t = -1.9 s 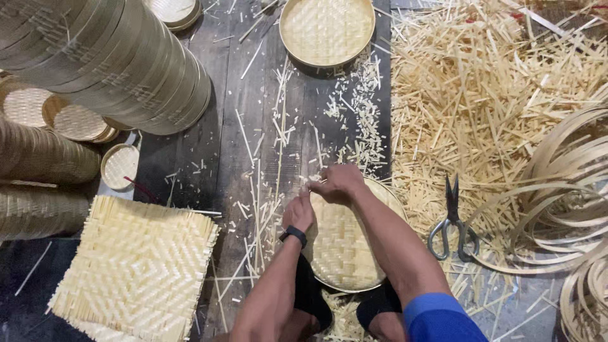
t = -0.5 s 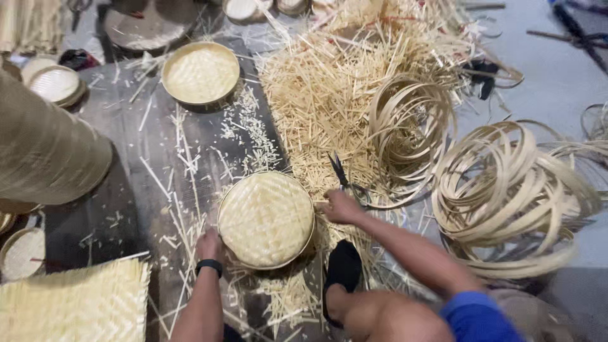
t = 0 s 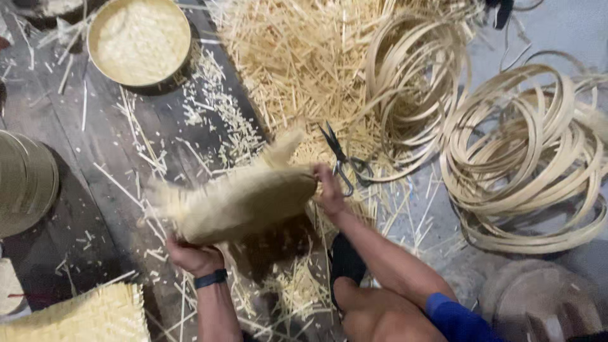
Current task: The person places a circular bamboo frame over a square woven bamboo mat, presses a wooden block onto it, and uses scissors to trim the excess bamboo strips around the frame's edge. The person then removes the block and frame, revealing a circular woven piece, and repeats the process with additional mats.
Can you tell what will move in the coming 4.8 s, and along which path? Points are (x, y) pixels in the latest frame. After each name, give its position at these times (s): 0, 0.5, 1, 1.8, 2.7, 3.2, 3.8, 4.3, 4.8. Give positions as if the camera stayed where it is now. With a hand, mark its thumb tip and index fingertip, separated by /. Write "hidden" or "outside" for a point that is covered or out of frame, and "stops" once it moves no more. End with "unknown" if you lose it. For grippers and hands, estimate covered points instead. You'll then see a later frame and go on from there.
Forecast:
round wooden mold block: (258, 217) (273, 217) (277, 222) (278, 228) (270, 229) (274, 231) (270, 228) (267, 229) (266, 230)
large metal scissors: (342, 160) (342, 160) (342, 160) (345, 167) (337, 206) (320, 198) (334, 188) (327, 194) (326, 195)
round woven bamboo tray with rim: (245, 201) (273, 217) (277, 222) (278, 228) (270, 229) (274, 231) (270, 228) (267, 229) (266, 230)
left hand: (168, 225)/(187, 211) (234, 224)/(216, 227) (282, 256)/(280, 238) (289, 202)/(247, 218) (296, 213)/(256, 202) (302, 217)/(262, 200) (303, 244)/(281, 203) (293, 227)/(261, 213) (306, 229)/(271, 216)
right hand: (309, 186)/(312, 167) (305, 196)/(307, 177) (276, 205)/(257, 192) (350, 194)/(360, 181) (335, 223)/(347, 214) (330, 206)/(336, 193) (336, 197)/(349, 196) (334, 200)/(344, 192) (325, 204)/(336, 192)

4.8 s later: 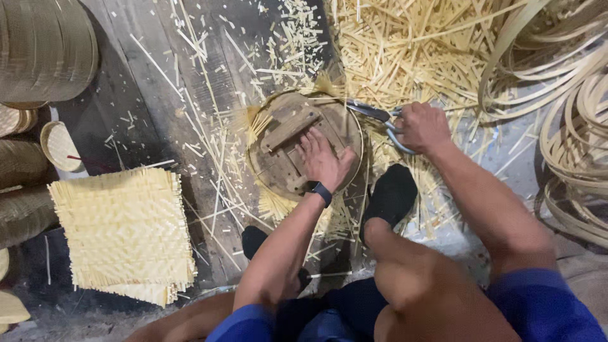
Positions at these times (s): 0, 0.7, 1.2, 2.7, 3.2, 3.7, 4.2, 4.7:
round wooden mold block: (304, 144) (315, 144) (312, 144) (313, 144) (314, 141) (319, 145) (323, 144) (332, 148)
large metal scissors: (386, 117) (390, 114) (399, 107) (382, 110) (390, 113) (389, 111) (450, 92) (438, 90)
round woven bamboo tray with rim: (304, 144) (315, 144) (312, 144) (313, 144) (314, 141) (319, 145) (323, 144) (332, 148)
left hand: (351, 152)/(313, 128) (345, 184)/(332, 141) (341, 141)/(291, 127) (325, 184)/(331, 138) (355, 160)/(319, 127) (345, 179)/(332, 137) (339, 159)/(333, 142) (345, 89)/(339, 84)
right hand: (381, 128)/(400, 115) (393, 125)/(406, 120) (405, 129)/(426, 111) (399, 118)/(407, 115) (398, 125)/(412, 120) (400, 124)/(413, 111) (440, 109)/(472, 86) (376, 138)/(380, 144)

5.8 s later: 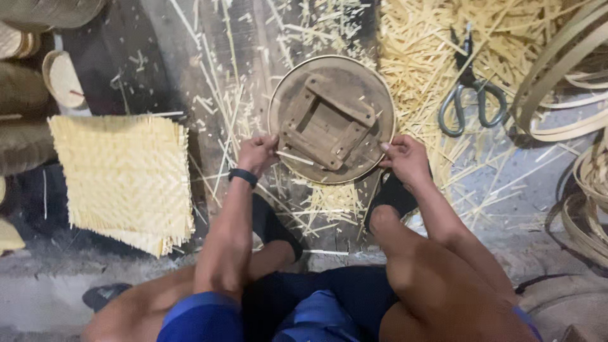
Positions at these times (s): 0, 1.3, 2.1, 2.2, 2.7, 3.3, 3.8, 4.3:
round wooden mold block: (332, 119) (358, 88) (375, 124) (346, 108) (330, 102) hidden hidden hidden
round woven bamboo tray with rim: (332, 119) (330, 85) hidden hidden hidden hidden hidden hidden
square woven bamboo mat: (123, 176) (123, 176) (123, 176) (123, 176) (111, 149) (293, 90) (312, 84) (157, 125)
left hand: (275, 137)/(274, 144) (300, 153)/(285, 130) (262, 97)/(232, 83) (217, 122)/(179, 111) (153, 135)/(155, 135) (328, 172)/(322, 165) (244, 127)/(238, 120) (128, 179)/(126, 177)
right hand: (383, 147)/(385, 146) (338, 140)/(344, 116) (418, 122)/(393, 111) (394, 117)/(373, 109) (371, 136)/(369, 122) (403, 119)/(391, 120) (405, 123)/(403, 124) (415, 134)/(411, 137)

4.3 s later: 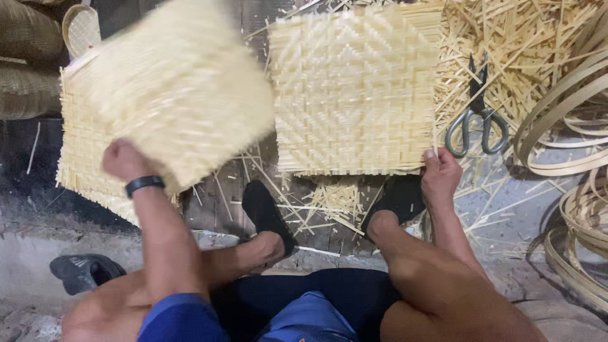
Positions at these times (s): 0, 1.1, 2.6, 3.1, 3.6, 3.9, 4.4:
square woven bamboo mat: (171, 93) (142, 117) stops
square woven bamboo mat: (355, 90) (402, 111) (349, 98) (355, 113) stops
circular bamboo hoop: hidden hidden outside outside (389, 133) (354, 150) (345, 114)
left hand: (129, 142)/(127, 139) (358, 168)/(359, 164) (293, 116)/(281, 118) (296, 106)/(260, 79) (283, 85)/(296, 107) (254, 96)/(258, 122) (273, 104)/(268, 91)
right hand: (428, 153)/(423, 155) (353, 147)/(357, 120) (535, 138)/(572, 133) outside (523, 149)/(522, 107) (446, 112)/(435, 90) (417, 107)/(430, 90)

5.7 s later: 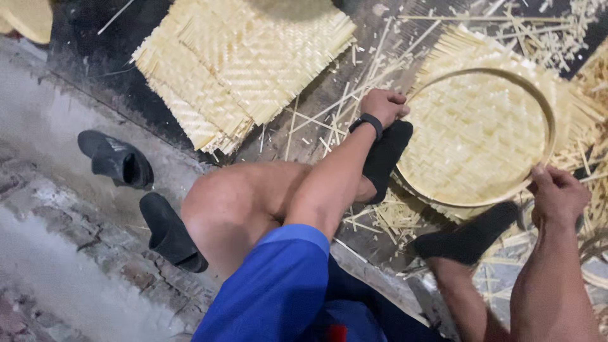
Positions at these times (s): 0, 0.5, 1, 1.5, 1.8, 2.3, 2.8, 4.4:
square woven bamboo mat: (475, 133) (477, 142) (472, 142) (450, 140) (442, 142) (445, 145) (442, 153) (473, 142)
circular bamboo hoop: (473, 137) (468, 154) (457, 150) (442, 143) (435, 145) (439, 147) (440, 153) (473, 143)
left hand: (406, 110)/(402, 99) (483, 109)/(500, 87) (500, 79)/(498, 75) (500, 64)/(472, 70) (500, 66)/(471, 68) (499, 64)/(481, 59) (433, 76)/(412, 93) unknown
right hand: (534, 170)/(538, 170) (411, 195)/(426, 168) (457, 142)/(469, 124) (544, 80)/(532, 97) (540, 114)/(516, 137) (512, 65)/(502, 86) (475, 72)/(493, 111) (550, 210)/(555, 210)

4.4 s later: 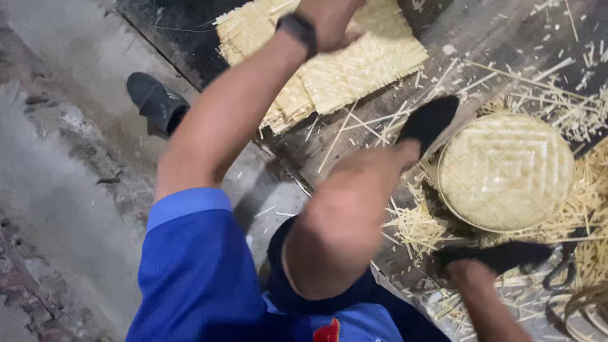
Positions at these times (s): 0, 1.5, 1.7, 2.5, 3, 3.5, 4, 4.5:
large metal scissors: (567, 256) (567, 256) (567, 256) (569, 255) (512, 265) (545, 237) (545, 228) (544, 228)
square woven bamboo mat: (505, 172) (485, 184) (484, 185) (475, 189) (485, 181) (484, 186) (487, 186) (481, 182)
circular bamboo hoop: (505, 173) (485, 184) (484, 185) (475, 189) (485, 181) (484, 186) (487, 186) (481, 182)
right hand: (559, 254)/(562, 257) (569, 238)/(558, 228) (515, 208)/(558, 198) (539, 268)/(577, 280) (510, 269)/(519, 278) (547, 247)/(561, 252) stops

